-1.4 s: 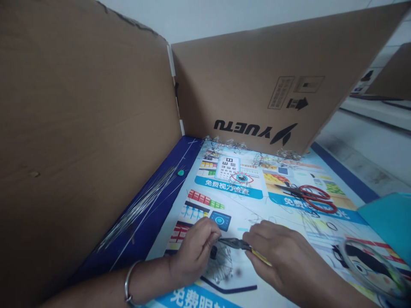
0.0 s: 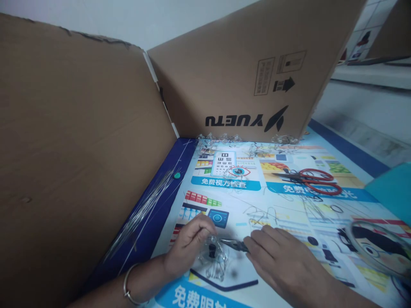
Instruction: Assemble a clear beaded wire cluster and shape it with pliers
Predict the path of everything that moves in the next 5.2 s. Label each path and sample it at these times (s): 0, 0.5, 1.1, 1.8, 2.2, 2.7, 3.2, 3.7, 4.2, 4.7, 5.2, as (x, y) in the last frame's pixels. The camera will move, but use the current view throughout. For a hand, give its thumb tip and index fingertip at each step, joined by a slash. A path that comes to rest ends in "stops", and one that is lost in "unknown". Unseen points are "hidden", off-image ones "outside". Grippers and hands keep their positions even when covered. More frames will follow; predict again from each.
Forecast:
yellow-handled needle-nose pliers: (246, 247) (244, 244) (245, 251) (246, 252) (246, 252) (248, 252) (251, 255) (248, 255) (265, 244) stops
left hand: (208, 230)/(214, 238) (207, 231)/(214, 239) (209, 226)/(214, 238) (209, 226)/(211, 239) (210, 227)/(212, 239) (211, 235)/(218, 239) (205, 236)/(213, 238) (206, 234)/(212, 238) (206, 236)/(213, 242) (207, 239)/(213, 243) (208, 230)/(209, 237)
right hand: (258, 249)/(246, 246) (268, 259)/(245, 245) (248, 252)/(241, 251) (246, 252)/(239, 249) (246, 253)/(239, 249) (247, 252)/(240, 249) (251, 261)/(244, 252) (228, 252)/(221, 241) (219, 245)/(219, 250) stops

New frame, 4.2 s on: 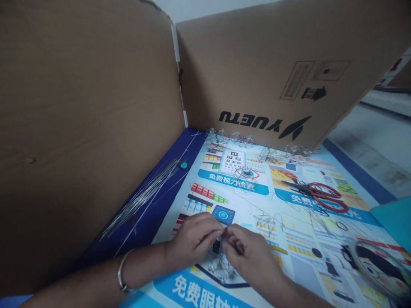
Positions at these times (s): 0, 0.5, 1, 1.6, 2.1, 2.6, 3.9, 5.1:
clear beaded wire cluster: (220, 258) (220, 259) (221, 258) (221, 259) (222, 260) (221, 261) (225, 270) (222, 265)
left hand: (219, 232)/(224, 239) (218, 235)/(224, 240) (219, 225)/(219, 233) (219, 225)/(218, 234) (218, 231)/(219, 239) (219, 231)/(217, 237) (221, 241)/(223, 249) (221, 234)/(221, 243)
right hand: (227, 243)/(227, 247) (229, 243)/(229, 248) (230, 243)/(229, 248) (231, 242)/(230, 249) (231, 243)/(230, 249) (231, 245)/(230, 251) (234, 246)/(234, 254) (233, 247)/(232, 254)

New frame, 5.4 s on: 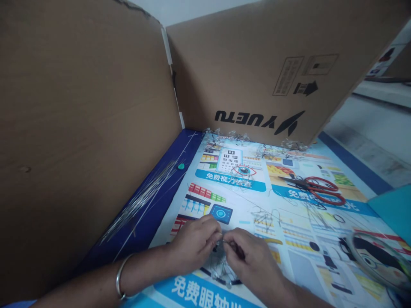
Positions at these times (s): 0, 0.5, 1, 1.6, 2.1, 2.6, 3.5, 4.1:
left hand: (219, 234)/(220, 242) (218, 231)/(219, 242) (215, 234)/(220, 241) (216, 233)/(219, 241) (216, 251)/(224, 249) (222, 269)/(216, 267) unknown

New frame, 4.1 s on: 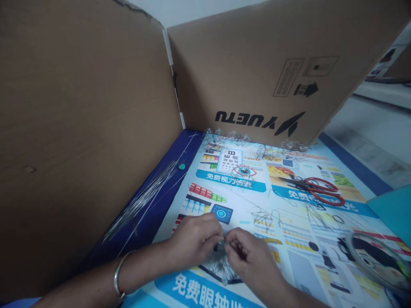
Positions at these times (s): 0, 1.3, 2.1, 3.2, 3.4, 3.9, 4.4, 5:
clear beaded wire cluster: (220, 259) (220, 258) (219, 253) stops
yellow-handled needle-nose pliers: (268, 242) (268, 242) (253, 252) (261, 248) (264, 247) (255, 241) (249, 237) (250, 240)
left hand: (216, 236)/(218, 245) (218, 230)/(218, 239) (216, 226)/(215, 233) (213, 221)/(214, 228) (214, 222)/(214, 228) (216, 222)/(218, 229) (218, 227)/(219, 234) (220, 230)/(221, 237)
right hand: (229, 245)/(229, 250) (230, 245)/(228, 250) (257, 259)/(247, 237) (263, 246)/(257, 242) (264, 247)/(257, 245) (250, 247)/(243, 241) (245, 243)/(240, 238) (244, 245)/(239, 241)

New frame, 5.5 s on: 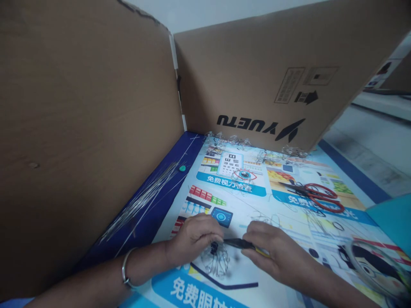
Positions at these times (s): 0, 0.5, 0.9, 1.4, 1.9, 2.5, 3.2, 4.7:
yellow-handled needle-nose pliers: (251, 246) (253, 243) (252, 246) (252, 248) (251, 249) (252, 251) (252, 251) (267, 247)
left hand: (223, 237)/(224, 244) (220, 232)/(222, 240) (222, 235)/(223, 243) (223, 235)/(224, 244) (223, 238)/(224, 246) (224, 239)/(224, 247) (224, 239)/(223, 247) (219, 230)/(219, 237)
right hand: (245, 250)/(244, 251) (246, 247)/(248, 253) (247, 251)/(248, 254) (247, 252)/(247, 254) (247, 254)/(248, 256) (248, 252)/(249, 258) (246, 253)/(250, 259) (265, 250)/(262, 247)

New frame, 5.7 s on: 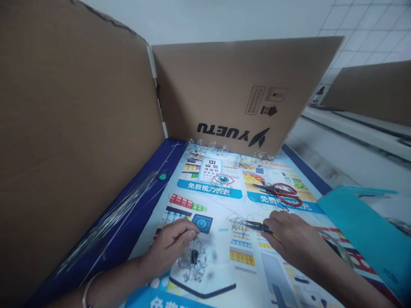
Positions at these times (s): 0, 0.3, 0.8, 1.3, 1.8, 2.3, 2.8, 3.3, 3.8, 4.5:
yellow-handled needle-nose pliers: (265, 228) (275, 226) (277, 225) (272, 225) (273, 221) (275, 221) (274, 223) (269, 226) (265, 229) (261, 231)
right hand: (266, 230)/(266, 231) (275, 229)/(277, 231) (277, 226)/(280, 230) (271, 224)/(274, 229) (278, 224)/(278, 229) (289, 228)/(282, 231) (286, 227)/(284, 233) (270, 227)/(273, 232) (266, 229)/(268, 234) (260, 233)/(264, 237)

